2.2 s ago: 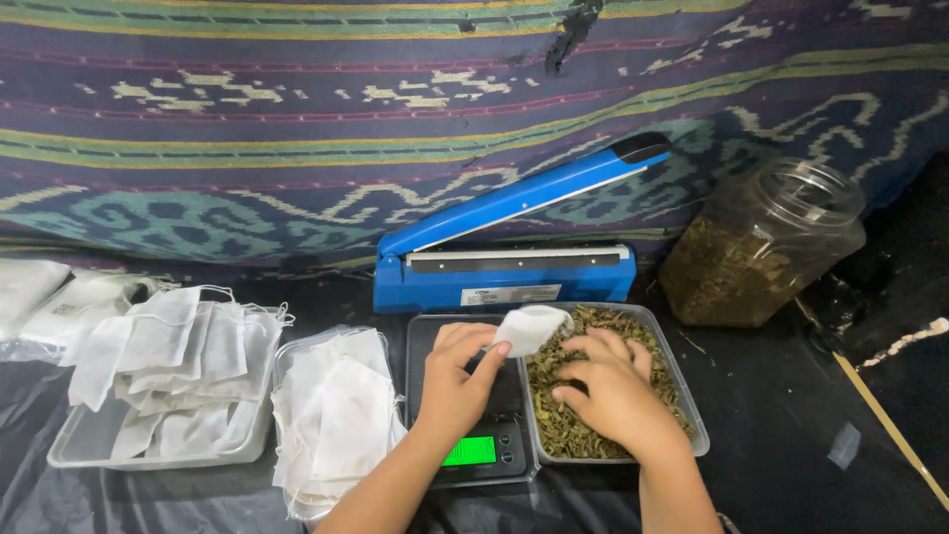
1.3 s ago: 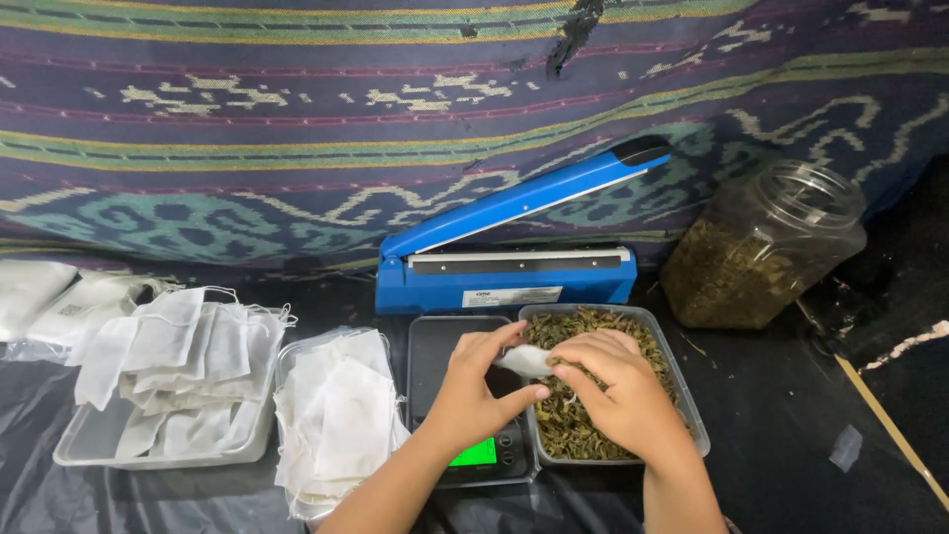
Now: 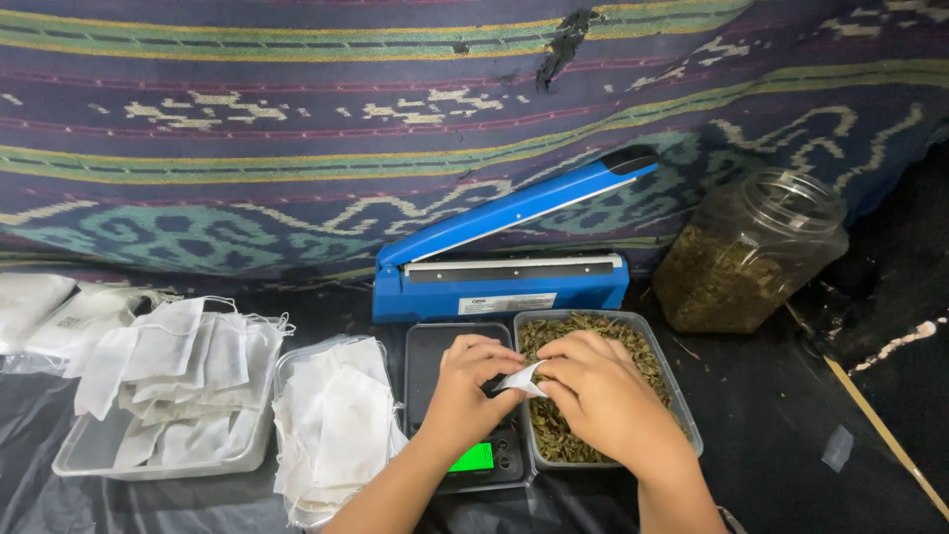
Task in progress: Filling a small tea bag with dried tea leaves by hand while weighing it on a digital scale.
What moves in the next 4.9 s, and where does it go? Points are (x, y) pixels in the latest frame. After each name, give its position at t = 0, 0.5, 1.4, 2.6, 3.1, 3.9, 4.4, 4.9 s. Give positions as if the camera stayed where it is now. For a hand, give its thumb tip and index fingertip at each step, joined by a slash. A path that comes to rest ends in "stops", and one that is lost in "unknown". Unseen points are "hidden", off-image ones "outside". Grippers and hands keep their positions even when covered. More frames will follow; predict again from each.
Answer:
right hand: (543, 385)/(532, 374) (537, 384)/(539, 368) (541, 372)/(538, 369) (590, 359)/(585, 355) (571, 366)/(569, 358) (567, 375)/(564, 368) (561, 375)/(562, 366) (550, 384)/(549, 368)

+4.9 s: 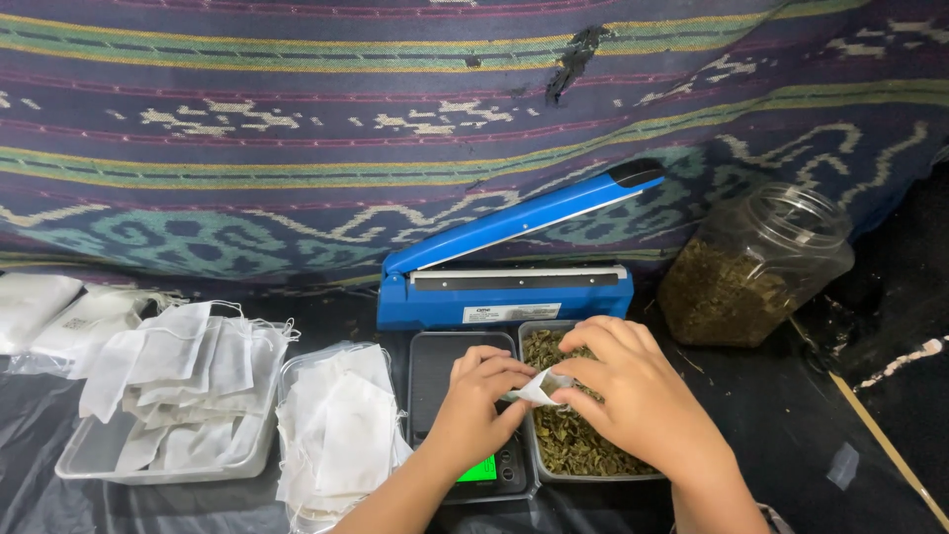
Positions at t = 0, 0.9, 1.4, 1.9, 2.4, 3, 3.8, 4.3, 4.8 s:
right hand: (555, 397)/(554, 380) (587, 377)/(580, 370) (582, 398)/(584, 406) (589, 375)/(591, 377) (582, 390)/(565, 375) (584, 382)/(571, 381) (576, 407)/(573, 382) (591, 380)/(589, 379) (556, 379)/(540, 382)

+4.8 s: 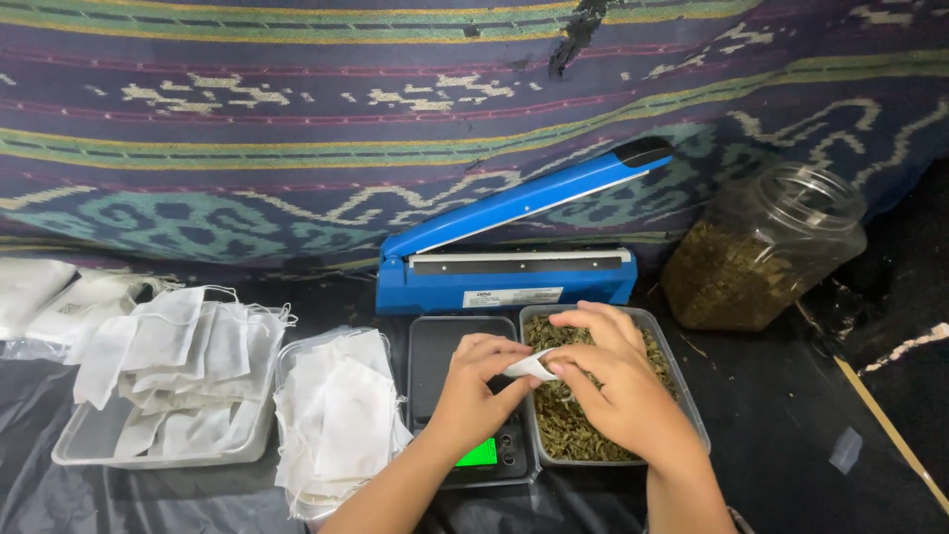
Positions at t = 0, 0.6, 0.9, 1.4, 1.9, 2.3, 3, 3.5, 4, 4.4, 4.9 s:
right hand: (558, 363)/(543, 366) (563, 355)/(536, 345) (543, 376)/(532, 371) (576, 383)/(573, 361) (583, 381)/(579, 384) (603, 359)/(595, 354) (555, 370)/(542, 370) (579, 368)/(573, 356) (586, 371)/(582, 374) (568, 371)/(562, 367) (553, 377)/(552, 367)

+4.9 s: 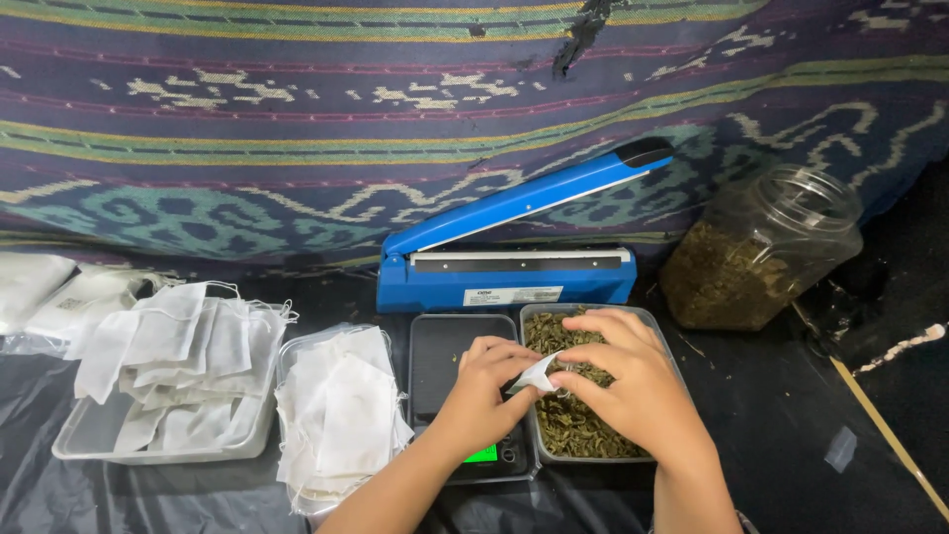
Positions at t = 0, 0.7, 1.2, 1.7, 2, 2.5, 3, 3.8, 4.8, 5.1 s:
small white tea bag: (534, 375) (543, 375) (529, 353) (544, 376) (536, 377) (545, 374) (546, 372) (536, 377) stops
left hand: (543, 388)/(549, 368) (549, 391)/(550, 368) (523, 367)/(532, 345) (546, 390)/(553, 364) (547, 391)/(553, 367) (549, 391)/(553, 368) (546, 388)/(552, 364) (549, 392)/(552, 366) (551, 389)/(556, 363) (539, 373)/(542, 374)
right hand: (557, 375)/(555, 365) (556, 367)/(539, 336) (559, 393)/(562, 401) (583, 361)/(572, 363) (558, 376)/(544, 376) (574, 357)/(573, 359) (575, 385)/(574, 390) (561, 371)/(545, 374) (565, 373)/(550, 368) (562, 363)/(556, 349)

